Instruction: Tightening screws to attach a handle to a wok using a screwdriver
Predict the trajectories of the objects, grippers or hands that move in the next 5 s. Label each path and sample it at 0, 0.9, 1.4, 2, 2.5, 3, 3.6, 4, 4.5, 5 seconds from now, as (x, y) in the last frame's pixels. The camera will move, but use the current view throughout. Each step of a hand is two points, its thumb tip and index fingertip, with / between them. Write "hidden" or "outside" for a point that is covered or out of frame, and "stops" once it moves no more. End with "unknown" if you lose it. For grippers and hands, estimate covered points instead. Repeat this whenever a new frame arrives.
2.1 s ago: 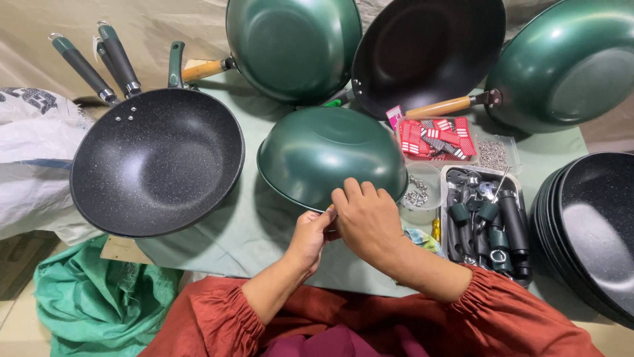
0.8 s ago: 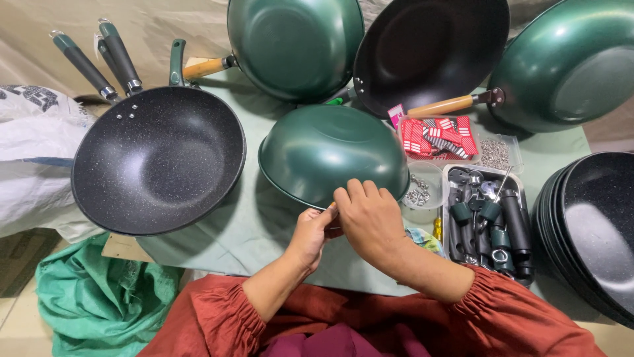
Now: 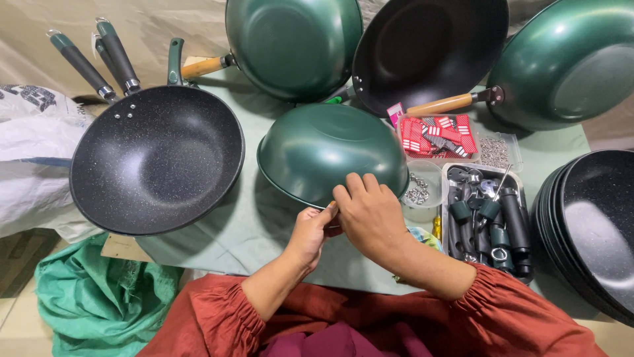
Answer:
green wok with black interior and metal handle bracket: (332, 153) (330, 154) (329, 153) (330, 152) (328, 151) (328, 147) (327, 146) (326, 146) (325, 146) (330, 134)
left hand: (338, 204)/(345, 211) (336, 199)/(339, 210) (333, 200)/(335, 209) (332, 201)/(337, 207) (330, 197)/(331, 207) (331, 189)/(331, 201) (329, 189)/(330, 202) (327, 188)/(328, 199) (335, 188)/(339, 194) (361, 170)/(359, 179)
right hand: (345, 200)/(348, 202) (348, 200)/(354, 196) (351, 196)/(356, 192) (345, 198)/(356, 196) (337, 197)/(351, 200) (334, 200)/(348, 194) (365, 179)/(356, 181) (364, 207)/(333, 162) (360, 190)/(348, 143) (371, 172)/(375, 133)

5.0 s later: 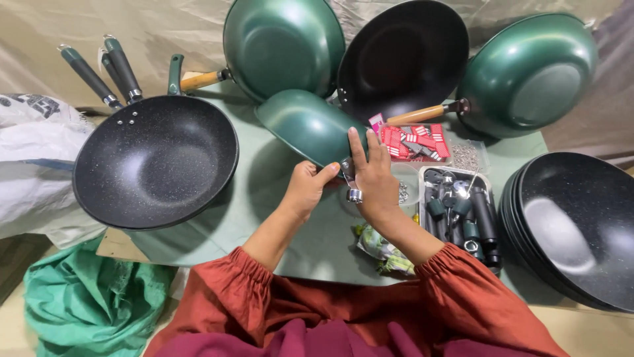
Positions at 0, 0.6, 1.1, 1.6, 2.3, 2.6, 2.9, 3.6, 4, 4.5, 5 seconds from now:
green wok with black interior and metal handle bracket: (315, 131) (333, 164) (316, 181) (313, 184) (315, 185) (317, 184) (315, 183) (316, 185) (326, 190) stops
yellow-handled screwdriver: hidden hidden hidden hidden hidden hidden hidden (407, 235) (421, 224) (429, 217) (383, 207)
green patterned rag: (383, 251) (383, 251) (383, 251) (383, 251) (383, 251) (383, 251) (383, 251) (383, 251) (401, 258) (401, 251) (401, 251)
left hand: (342, 160)/(341, 169) (402, 150)/(395, 158) (397, 160)/(378, 163) (382, 165)/(372, 168) (381, 167)/(366, 168) (376, 177)/(361, 177) (378, 185)/(366, 189) (382, 192)/(372, 195) (402, 220)/(398, 218) (435, 225)/(420, 206) (368, 220)/(369, 218)
right hand: (352, 165)/(354, 130) (378, 191)/(384, 187) (374, 204)/(375, 201) (403, 206)/(396, 202) (406, 214)/(406, 217) (403, 209)/(403, 213) (403, 210)/(404, 214) (395, 218)/(405, 217) (420, 209)/(423, 211) (419, 203)/(422, 202) (427, 172)/(424, 157)

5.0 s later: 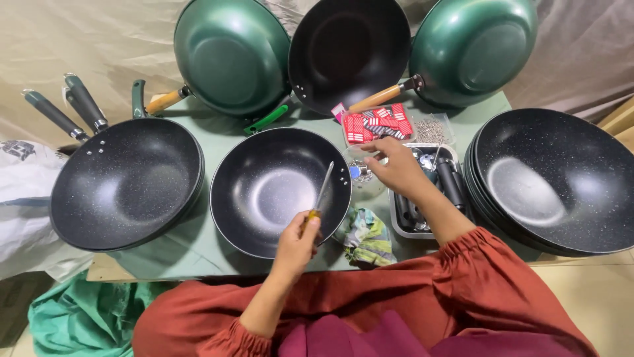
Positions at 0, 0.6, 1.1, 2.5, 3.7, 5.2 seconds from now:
yellow-handled screwdriver: (318, 203) (302, 205) (304, 196) (298, 183) stops
left hand: (315, 218)/(319, 214) (300, 217)/(300, 204) (296, 205)/(294, 203) (287, 191)/(280, 185) (283, 197)/(279, 190) (282, 195)/(276, 185)
right hand: (365, 161)/(361, 147) (351, 176)/(349, 166) (350, 174)/(344, 168) stops

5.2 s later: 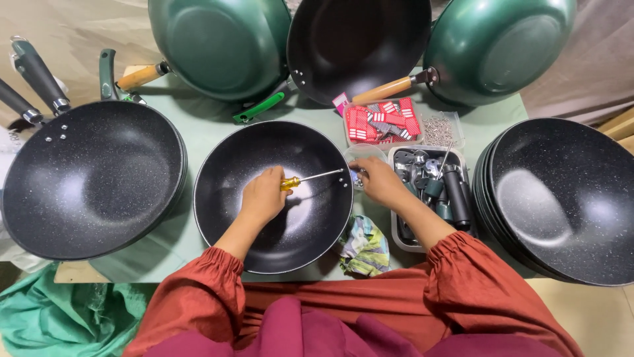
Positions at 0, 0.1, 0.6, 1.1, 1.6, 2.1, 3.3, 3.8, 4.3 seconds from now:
yellow-handled screwdriver: (301, 179) (301, 181) (301, 183) (303, 185) (304, 185) (305, 185) (303, 189) (304, 197) (304, 197)
left hand: (286, 192)/(280, 181) (289, 193)/(281, 181) (292, 196)/(281, 185) (295, 197)/(285, 190) (293, 196)/(284, 185) (293, 195)/(286, 197) (293, 202)/(286, 198) (294, 209)/(288, 205) (293, 208)/(287, 205)

